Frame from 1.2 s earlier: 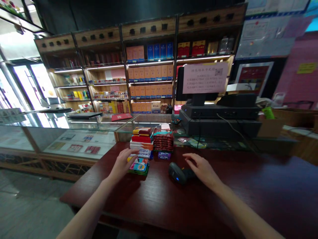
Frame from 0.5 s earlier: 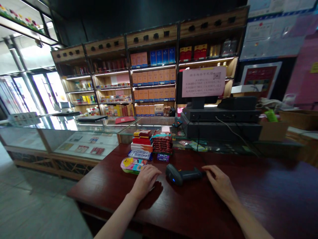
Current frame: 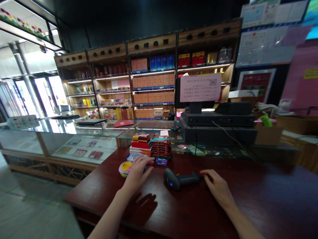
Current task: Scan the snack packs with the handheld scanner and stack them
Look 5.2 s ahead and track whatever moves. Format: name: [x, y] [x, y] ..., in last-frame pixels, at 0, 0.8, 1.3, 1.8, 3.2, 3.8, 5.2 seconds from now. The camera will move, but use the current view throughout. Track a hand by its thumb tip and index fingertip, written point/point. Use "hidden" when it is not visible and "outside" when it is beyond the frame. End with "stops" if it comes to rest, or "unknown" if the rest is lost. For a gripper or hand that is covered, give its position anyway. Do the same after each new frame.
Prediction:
left hand: [151, 167]/[154, 159] [157, 142]/[155, 133] [161, 129]/[163, 126] [164, 131]/[166, 129] [160, 150]/[160, 146] [167, 158]/[169, 157] [157, 139]/[153, 136]
right hand: [205, 175]/[200, 173] [202, 176]/[198, 175] [209, 165]/[205, 162] [209, 170]/[205, 167] [202, 170]/[198, 165] [198, 174]/[193, 168] [170, 144]/[168, 139]

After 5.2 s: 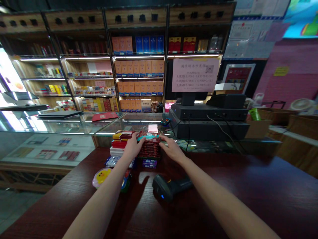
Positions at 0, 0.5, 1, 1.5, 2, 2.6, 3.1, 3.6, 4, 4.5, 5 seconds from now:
black handheld barcode scanner: [169, 187] [169, 187] [169, 187] [169, 187] [169, 187] [169, 187] [169, 187] [169, 187] [169, 187] [169, 187] [172, 175]
dark red and teal snack pack: [149, 137] [149, 138] [155, 138] [168, 150] [166, 153] [171, 156] [170, 156] [166, 155] [153, 149] [148, 149] [146, 147]
left hand: [144, 138]/[140, 134] [142, 137]/[141, 135] [147, 142]/[147, 134] [156, 154]/[157, 146] [155, 153]/[153, 150] [159, 154]/[162, 145] [165, 168]/[163, 142] [158, 162]/[158, 143] [147, 157]/[145, 140] [144, 156]/[140, 140] [141, 154]/[138, 139]
right hand: [160, 143]/[157, 137] [159, 146]/[154, 137] [166, 146]/[162, 137] [180, 155]/[178, 150] [179, 155]/[177, 153] [179, 152]/[181, 155] [179, 151]/[181, 154] [177, 152]/[176, 150] [175, 168]/[171, 161] [180, 198]/[166, 179] [179, 183]/[171, 170]

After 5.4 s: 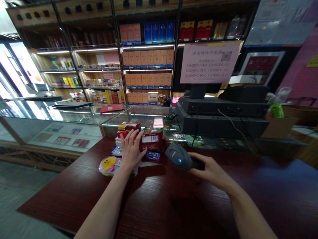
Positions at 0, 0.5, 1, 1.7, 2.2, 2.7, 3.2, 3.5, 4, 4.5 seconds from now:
black handheld barcode scanner: [184, 159] [184, 161] [182, 165] [170, 180] [173, 180] stops
dark red and teal snack pack: [150, 140] [149, 140] [149, 141] [152, 141] [168, 149] [173, 149] [185, 143] [193, 143] [213, 149] [227, 154]
left hand: [145, 147]/[143, 132] [145, 147]/[142, 132] [145, 147]/[142, 132] [147, 147]/[145, 132] [158, 153]/[160, 139] [159, 152]/[164, 140] [168, 150]/[173, 134] [177, 147]/[176, 130] [197, 154]/[198, 137] unknown
right hand: [187, 169]/[182, 155] [188, 172]/[183, 160] [188, 177]/[180, 162] [179, 194]/[168, 173] [182, 152]/[179, 149] [180, 153]/[181, 158] [188, 149]/[190, 152] [200, 148]/[199, 145] [217, 153]/[215, 148] [232, 161]/[225, 150]

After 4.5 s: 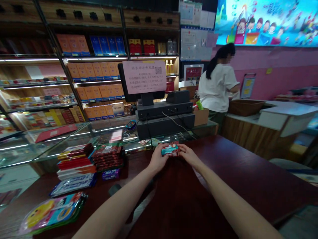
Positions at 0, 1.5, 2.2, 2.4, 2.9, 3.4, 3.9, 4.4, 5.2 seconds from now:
dark red and teal snack pack: [170, 149] [183, 148] [184, 148] [183, 149] [177, 151] stops
right hand: [178, 153]/[173, 145] [188, 151]/[185, 145] [190, 151]/[187, 144] [190, 151]/[187, 145] [181, 154]/[176, 145] [160, 156]/[155, 147] [140, 158]/[134, 148] [126, 158]/[123, 147] [123, 158]/[119, 147]

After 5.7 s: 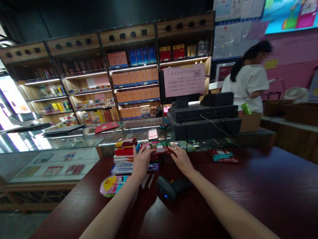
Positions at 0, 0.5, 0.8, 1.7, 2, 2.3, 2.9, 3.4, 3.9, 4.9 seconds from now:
black handheld barcode scanner: [173, 188] [173, 188] [173, 188] [173, 188] [173, 188] [173, 188] [173, 188] [172, 188] [171, 187] [177, 178]
dark red and green snack pack: [160, 148] [172, 154] [174, 155] [174, 161] [174, 161] [173, 161] [165, 156] [153, 152] [149, 152] [148, 152]
left hand: [149, 155]/[155, 151] [159, 163]/[167, 157] [160, 164]/[167, 158] [164, 160]/[163, 151] [171, 174]/[164, 148] [168, 171]/[164, 147] [160, 167]/[159, 149] [149, 163]/[147, 148] [146, 162]/[143, 147] [144, 163]/[141, 147]
right hand: [171, 153]/[168, 146] [186, 160]/[178, 154] [188, 160]/[181, 156] [185, 154]/[185, 157] [185, 152]/[184, 156] [184, 153]/[183, 156] [182, 154]/[178, 151] [182, 200]/[169, 173] [182, 191]/[167, 171] [183, 184]/[174, 160]

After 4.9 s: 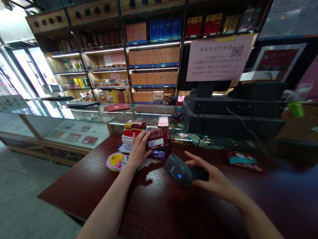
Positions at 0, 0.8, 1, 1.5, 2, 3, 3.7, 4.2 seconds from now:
black handheld barcode scanner: [185, 172] [179, 179] [176, 182] stops
dark red and green snack pack: [156, 138] [156, 139] [157, 138] [164, 140] [179, 149] [190, 150] [181, 150] [181, 150]
left hand: [150, 148]/[150, 132] [151, 148]/[150, 132] [152, 148]/[151, 132] [158, 150]/[158, 136] [168, 158]/[172, 145] [168, 151]/[163, 133] [166, 150]/[165, 149] [161, 148]/[165, 149]
right hand: [190, 180]/[185, 153] [188, 187]/[177, 161] [186, 189]/[173, 164] [188, 166]/[185, 151] [193, 155]/[194, 142] [198, 153]/[199, 154] [197, 156]/[197, 157] [200, 155]/[194, 151]

